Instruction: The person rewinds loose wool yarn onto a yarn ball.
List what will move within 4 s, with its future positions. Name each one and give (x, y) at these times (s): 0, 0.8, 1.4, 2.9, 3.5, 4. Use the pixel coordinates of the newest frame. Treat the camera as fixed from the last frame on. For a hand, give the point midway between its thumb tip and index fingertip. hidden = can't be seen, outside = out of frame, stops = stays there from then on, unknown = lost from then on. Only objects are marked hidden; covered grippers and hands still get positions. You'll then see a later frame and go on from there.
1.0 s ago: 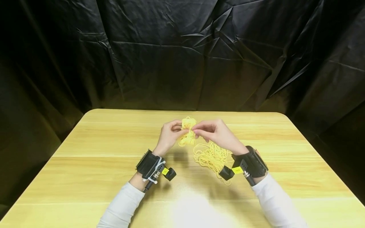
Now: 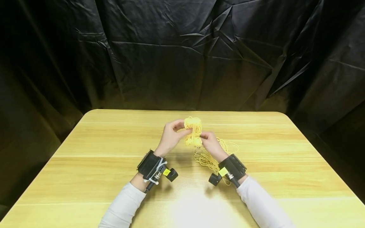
yellow yarn ball: (193, 132) (186, 127) (192, 134) (185, 129) (193, 137) (193, 134)
left hand: (187, 127) (180, 124) (187, 130) (181, 126) (187, 132) (186, 128)
right hand: (191, 139) (185, 143) (192, 112) (186, 139) (194, 117) (192, 138)

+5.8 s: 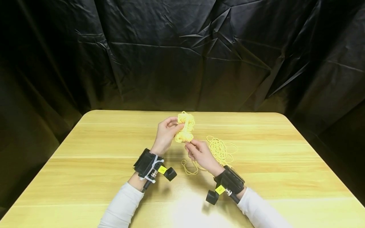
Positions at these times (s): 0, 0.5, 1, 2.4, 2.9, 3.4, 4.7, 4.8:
yellow yarn ball: (185, 127) (186, 129) (188, 135) (185, 127) (186, 127) (186, 128) (191, 136) (192, 137)
left hand: (179, 122) (180, 125) (184, 130) (179, 122) (179, 122) (180, 123) (187, 129) (187, 131)
right hand: (180, 146) (179, 151) (185, 130) (182, 144) (182, 155) (184, 147) (191, 125) (191, 124)

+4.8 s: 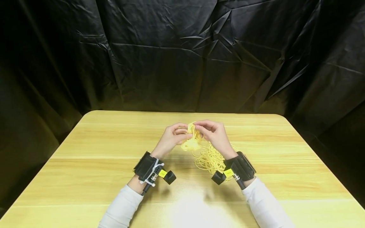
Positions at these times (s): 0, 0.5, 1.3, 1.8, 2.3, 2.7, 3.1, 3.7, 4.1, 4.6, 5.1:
yellow yarn ball: (192, 137) (195, 142) (186, 128) (186, 131) (193, 141) (195, 142) (192, 135) (186, 129) (190, 135) (194, 142) (194, 137)
left hand: (188, 131) (190, 136) (178, 124) (180, 127) (188, 136) (189, 137) (184, 130) (178, 127) (183, 131) (189, 134) (185, 133)
right hand: (191, 125) (192, 123) (183, 146) (186, 140) (192, 122) (191, 132) (187, 147) (181, 151) (186, 140) (194, 119) (193, 126)

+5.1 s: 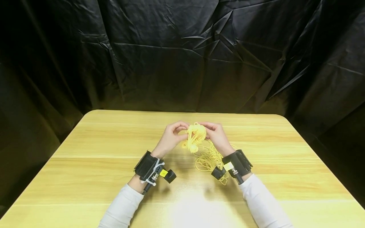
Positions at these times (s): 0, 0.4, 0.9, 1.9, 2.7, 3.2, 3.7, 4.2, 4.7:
yellow yarn ball: (194, 137) (191, 132) (187, 130) (191, 137) (188, 138) (188, 137) (186, 132) (185, 133) (186, 139)
left hand: (186, 133) (181, 129) (178, 127) (186, 130) (184, 133) (183, 133) (181, 128) (180, 129) (184, 135)
right hand: (194, 125) (193, 133) (189, 130) (189, 138) (191, 136) (194, 137) (189, 148) (186, 150) (186, 144)

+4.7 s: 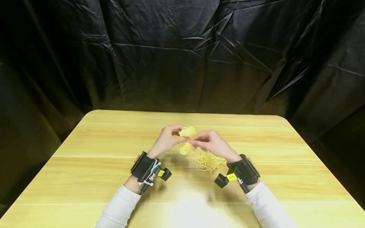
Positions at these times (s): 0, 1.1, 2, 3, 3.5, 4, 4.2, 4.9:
yellow yarn ball: (186, 139) (194, 147) (193, 140) (191, 136) (190, 137) (188, 136) (185, 133) (189, 132)
left hand: (185, 135) (191, 139) (188, 136) (184, 131) (183, 132) (180, 133) (178, 132) (181, 130)
right hand: (186, 145) (191, 134) (192, 140) (190, 146) (194, 136) (193, 132) (188, 135) (181, 149)

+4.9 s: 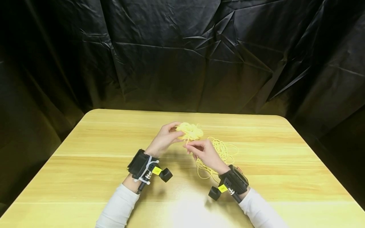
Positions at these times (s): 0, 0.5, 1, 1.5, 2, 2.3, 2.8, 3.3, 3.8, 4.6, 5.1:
yellow yarn ball: (189, 132) (190, 129) (191, 141) (190, 143) (186, 129) (188, 127) (191, 136) (194, 142) (195, 147) (192, 136) (193, 135)
left hand: (181, 129) (181, 127) (185, 136) (183, 139) (177, 127) (179, 125) (184, 131) (188, 136) (189, 141) (184, 132) (185, 132)
right hand: (181, 148) (182, 151) (195, 141) (190, 131) (187, 136) (181, 148) (188, 148) (197, 143) (193, 134) (181, 153) (181, 154)

